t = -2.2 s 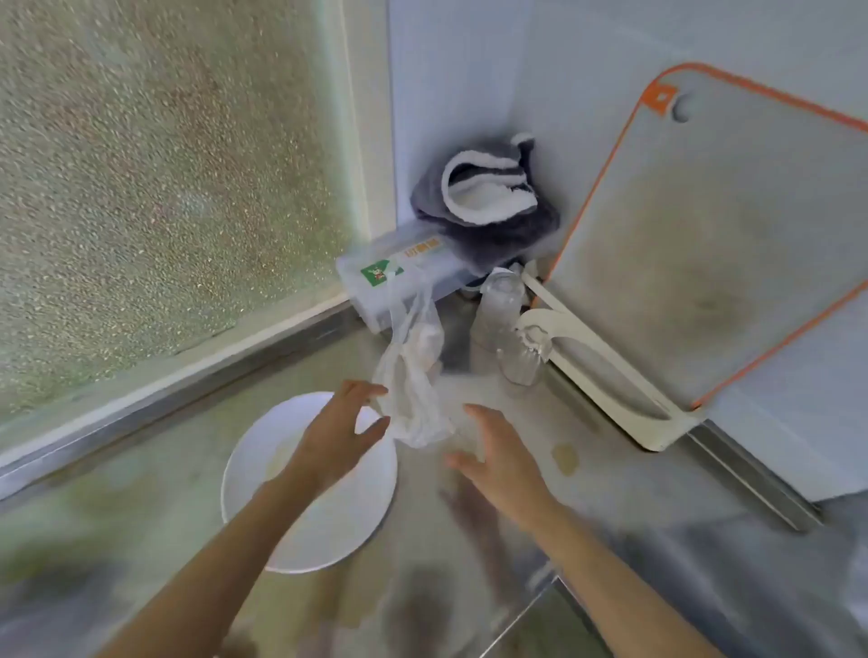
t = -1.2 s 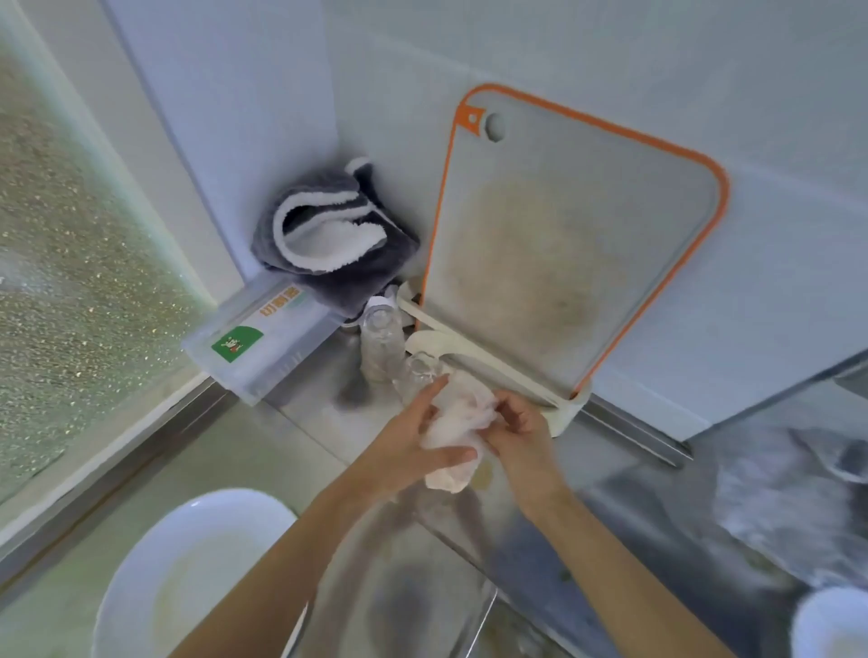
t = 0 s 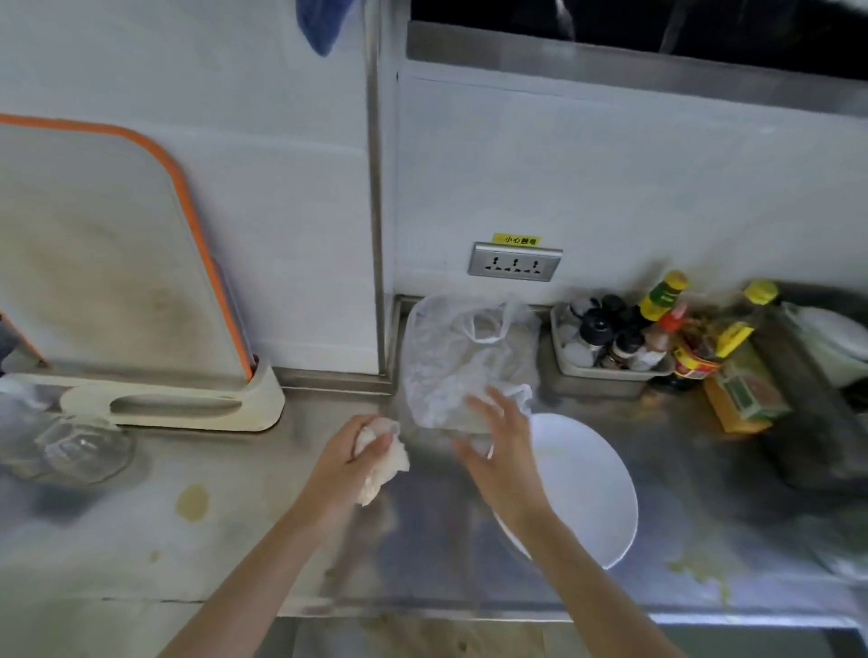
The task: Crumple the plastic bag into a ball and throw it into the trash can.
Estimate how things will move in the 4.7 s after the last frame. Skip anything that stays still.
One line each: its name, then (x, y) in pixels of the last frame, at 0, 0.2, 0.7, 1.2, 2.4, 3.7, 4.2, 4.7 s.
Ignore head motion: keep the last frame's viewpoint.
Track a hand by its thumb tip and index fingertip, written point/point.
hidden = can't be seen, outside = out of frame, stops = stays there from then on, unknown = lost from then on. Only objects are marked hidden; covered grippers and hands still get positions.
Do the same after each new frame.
large translucent plastic bag: (468, 361) (468, 361) (471, 352) (456, 382) outside outside outside outside
left hand: (392, 436)/(396, 429) (397, 428)/(395, 425) (480, 414)/(454, 362) (425, 400)/(406, 389) outside outside outside unknown
right hand: (450, 439)/(456, 388) (493, 409)/(515, 359) (463, 391)/(461, 399) (491, 401)/(517, 384) outside outside outside unknown

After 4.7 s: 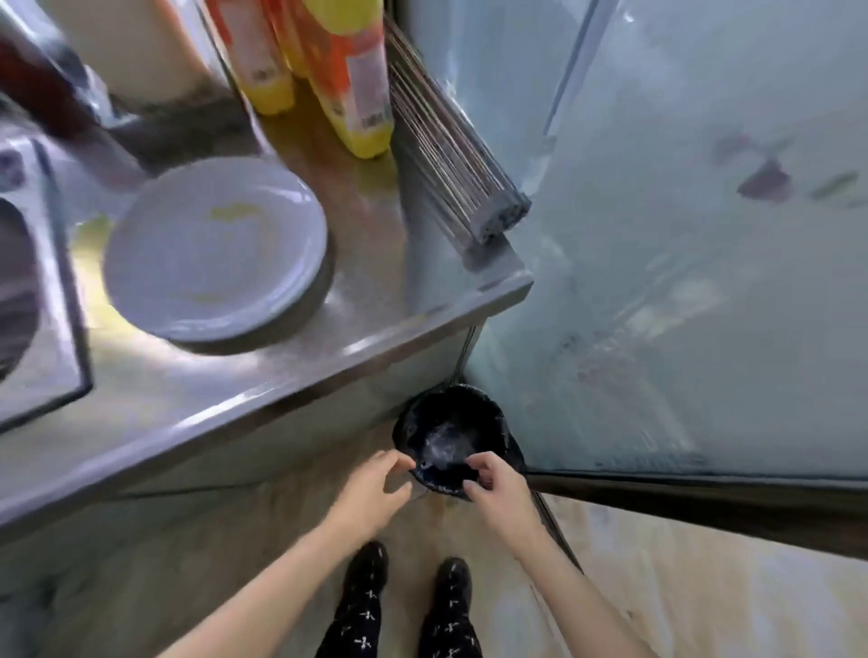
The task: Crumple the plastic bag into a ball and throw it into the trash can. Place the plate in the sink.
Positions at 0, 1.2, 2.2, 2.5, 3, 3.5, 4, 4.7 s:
white plate: (214, 247) (238, 255) outside outside outside outside outside hidden
left hand: (412, 481)/(418, 466) (65, 417)/(67, 398) outside outside outside outside unknown
right hand: (465, 483)/(463, 464) (304, 271)/(307, 280) outside outside (27, 399)/(38, 393) outside outside unknown

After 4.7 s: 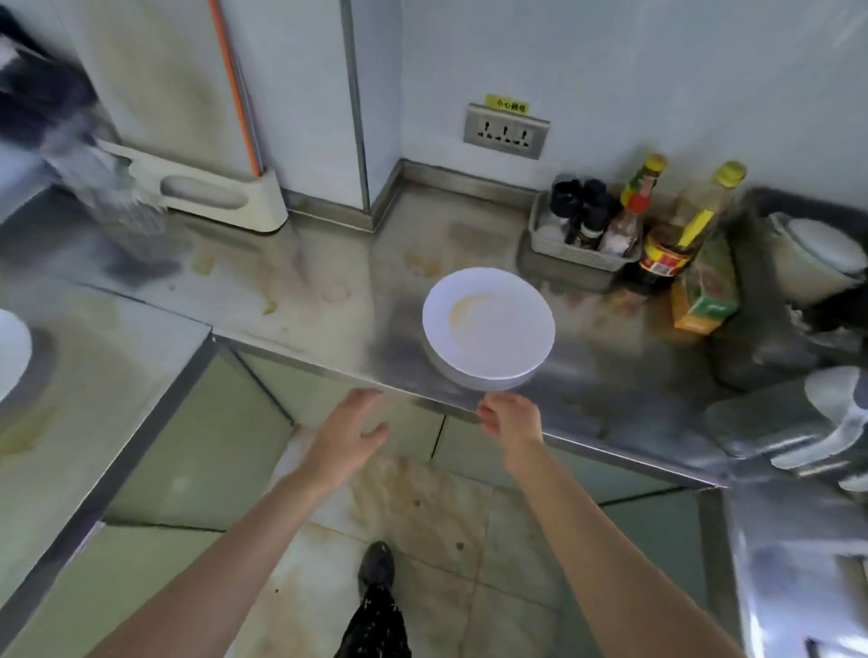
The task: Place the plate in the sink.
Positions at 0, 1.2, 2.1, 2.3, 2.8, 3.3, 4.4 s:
white plate: (488, 323) (293, 337) (95, 335) (101, 333) (186, 317) (492, 491) outside
white plate: (11, 353) (11, 353) outside outside (32, 335) (323, 398) outside
left hand: (387, 424)/(383, 400) (202, 433)/(202, 419) outside outside (14, 406)/(8, 392) (266, 449)/(265, 425) outside
right hand: (484, 408)/(482, 412) (350, 374)/(357, 351) (134, 376)/(152, 357) (140, 375)/(155, 357) (213, 381)/(226, 367) (487, 601)/(509, 585) outside

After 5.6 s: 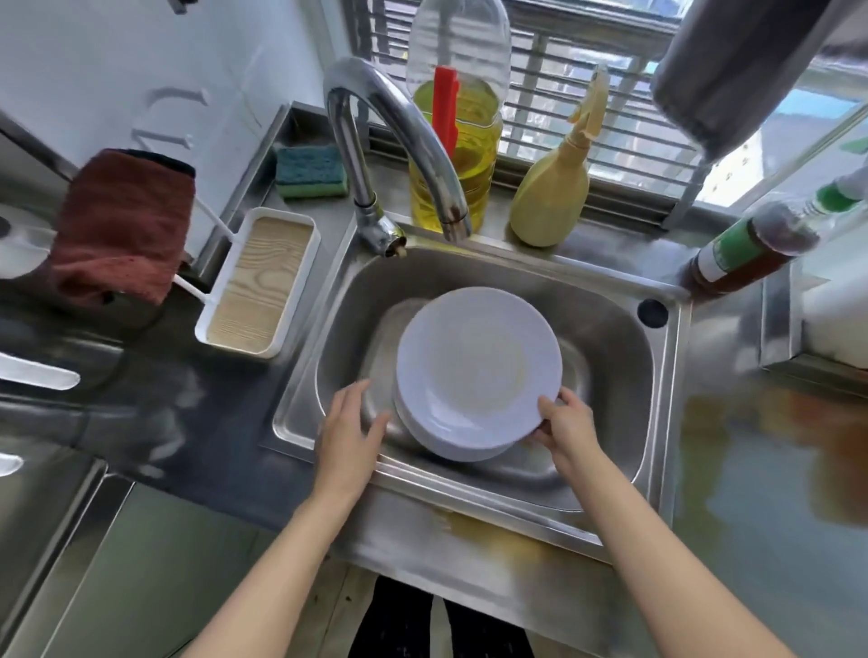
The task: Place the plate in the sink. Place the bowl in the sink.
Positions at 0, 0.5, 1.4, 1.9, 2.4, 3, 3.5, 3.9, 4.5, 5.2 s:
white plate: (479, 366) (478, 398) (462, 403) stops
small white bowl: hidden hidden hidden hidden hidden hidden hidden outside outside (382, 487)
small white bowl: outside outside outside outside outside outside hidden hidden outside (532, 513)
left hand: (386, 412)/(370, 382) (394, 441)/(392, 442) outside unknown
right hand: (539, 402)/(536, 389) (528, 420)/(528, 411) outside outside unknown

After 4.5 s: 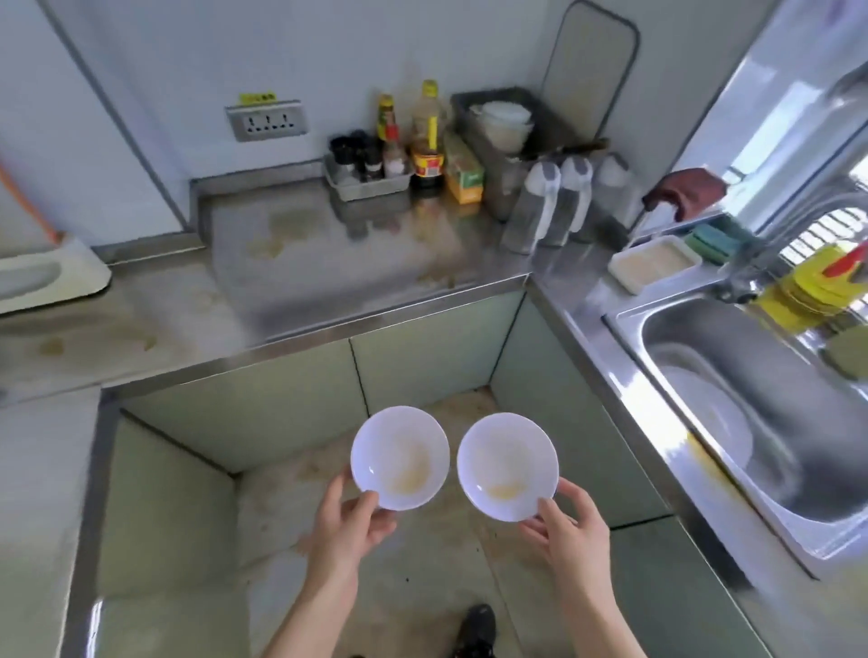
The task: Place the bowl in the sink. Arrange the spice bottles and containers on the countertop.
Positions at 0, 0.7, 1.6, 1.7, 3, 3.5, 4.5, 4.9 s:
small white bowl: (400, 457) (706, 357) (709, 398) (709, 394) hidden hidden hidden hidden
small white bowl: (507, 465) (789, 428) (781, 421) (778, 410) (718, 390) (718, 390) hidden hidden
left hand: (374, 495)/(364, 465) (673, 359)/(671, 346) (686, 395)/(685, 389) (693, 394)/(686, 386) (653, 340)/(676, 326) (476, 295)/(482, 284) (372, 197)/(369, 190) (382, 193)/(376, 194)
right hand: (536, 495)/(540, 476) (801, 467)/(811, 459) (785, 450)/(795, 449) (783, 439)/(794, 438) (713, 368)/(720, 351) (553, 299)/(539, 283) (412, 137)/(426, 131) (434, 121)/(445, 121)

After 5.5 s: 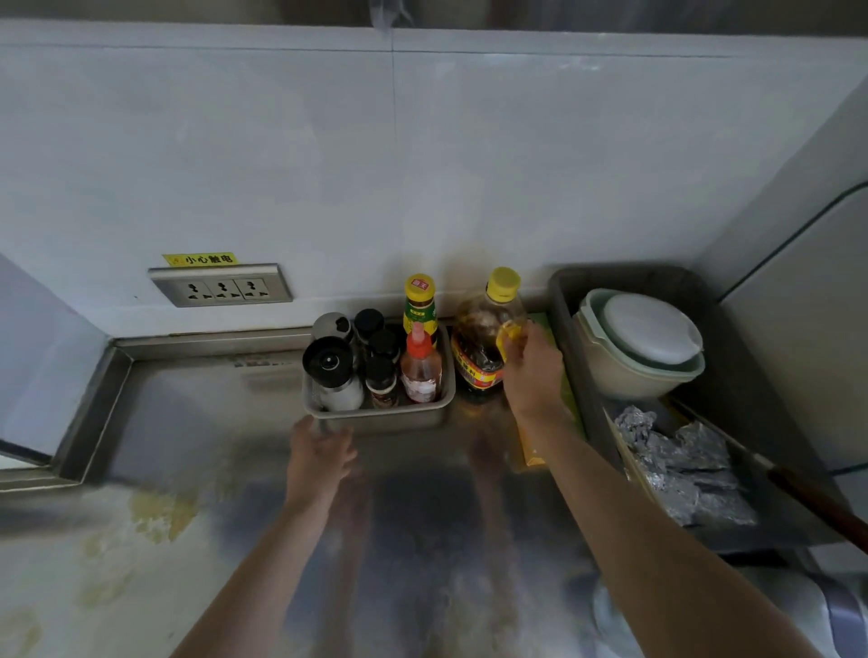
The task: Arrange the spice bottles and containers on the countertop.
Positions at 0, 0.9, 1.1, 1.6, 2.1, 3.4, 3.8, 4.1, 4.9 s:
large sauce bottle with yellow cap: (486, 334) (460, 334) (462, 329) (470, 320) (476, 317) (484, 334) stops
tray of spice bottles: (377, 374) (346, 390) (346, 389) (352, 389) (370, 381) (366, 390) stops
glass dispenser with white lid: (705, 640) (705, 640) (705, 640) (705, 640) (705, 640) (705, 640) (691, 636) (698, 643) (447, 538)
glass dispenser with white lid: (804, 638) (804, 638) (804, 638) (804, 638) (804, 638) (804, 638) (804, 638) (803, 637) (545, 575)
left hand: (355, 427)/(330, 415) (348, 425)/(339, 409) (348, 422)/(344, 404) (348, 419)/(346, 401) (374, 406)/(364, 389) (554, 607)/(566, 598) (601, 644)/(610, 637) outside (455, 583)/(463, 590)
right hand: (509, 336)/(515, 340) (491, 317)/(491, 313) (445, 367)/(490, 322) (443, 351)/(498, 311) (454, 348)/(499, 303) outside outside outside (558, 604)/(535, 650)

